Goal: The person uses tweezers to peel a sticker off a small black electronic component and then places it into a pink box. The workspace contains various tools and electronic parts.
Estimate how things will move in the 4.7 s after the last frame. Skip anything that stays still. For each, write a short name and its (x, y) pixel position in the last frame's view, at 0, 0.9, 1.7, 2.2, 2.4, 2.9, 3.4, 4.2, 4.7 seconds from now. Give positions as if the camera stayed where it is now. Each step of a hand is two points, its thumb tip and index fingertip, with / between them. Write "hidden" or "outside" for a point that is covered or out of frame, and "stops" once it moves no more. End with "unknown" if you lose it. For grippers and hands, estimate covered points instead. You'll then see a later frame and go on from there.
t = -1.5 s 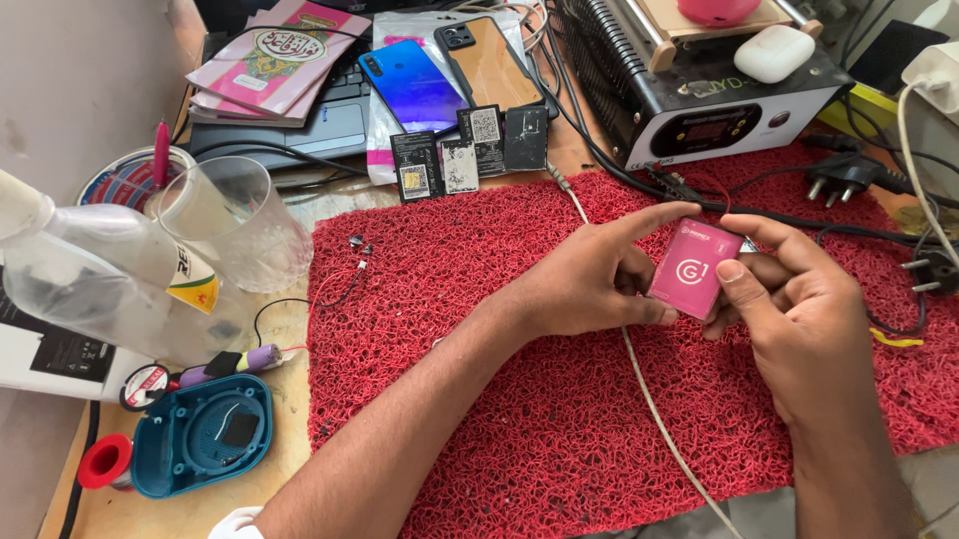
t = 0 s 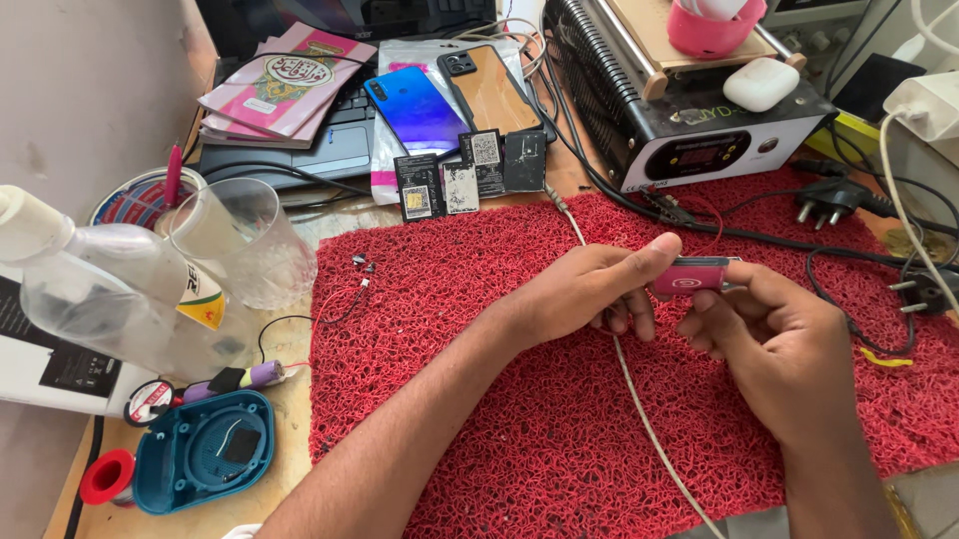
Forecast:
pink phone battery with white logo: (688, 277) (684, 273) (692, 278) (692, 271) (688, 267) (681, 267) (682, 269) (676, 257) (671, 261)
left hand: (662, 247)/(658, 305) (651, 231)/(650, 321) (645, 227)/(658, 293) (647, 232)/(662, 297) (646, 235)/(661, 295) (667, 278)/(668, 286) (668, 283)/(668, 289) (672, 290)/(671, 270) (672, 325)/(666, 251)
right hand: (700, 298)/(694, 274) (690, 301)/(684, 286) (688, 304)/(680, 289) (688, 303)/(679, 289) (686, 303)/(678, 291) (686, 305)/(677, 296) (683, 306)/(675, 276) (695, 293)/(694, 249) (680, 303)/(684, 255)

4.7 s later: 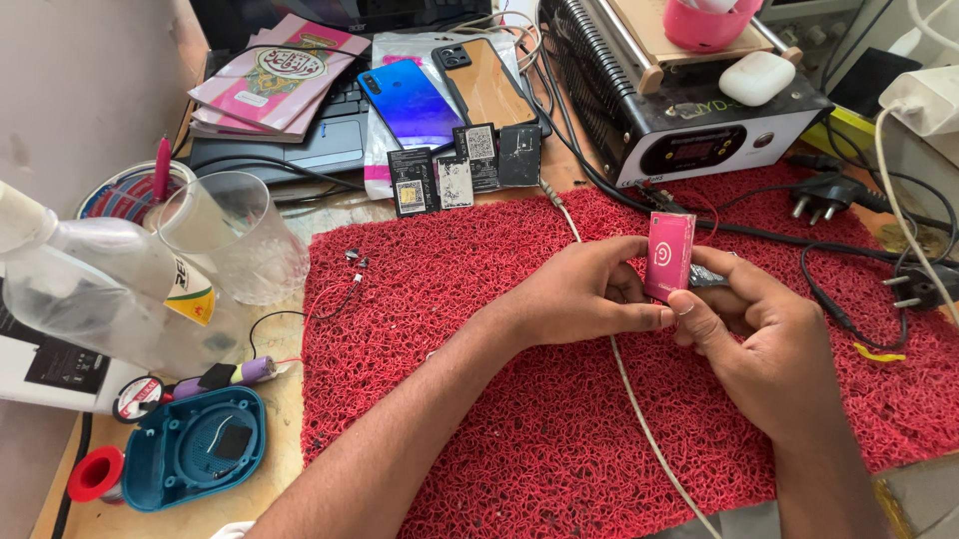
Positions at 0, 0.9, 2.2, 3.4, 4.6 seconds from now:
pink phone battery with white logo: (668, 256) (667, 255) (575, 286) (605, 312) (438, 447)
left hand: (668, 320)/(663, 246) (678, 289)/(674, 270) (576, 329)/(595, 302) (601, 351)/(624, 327) (642, 273)/(642, 288)
right hand: (676, 298)/(681, 250) (669, 306)/(671, 262) (571, 335)/(585, 259) (592, 346)/(596, 283) (444, 475)/(445, 366)

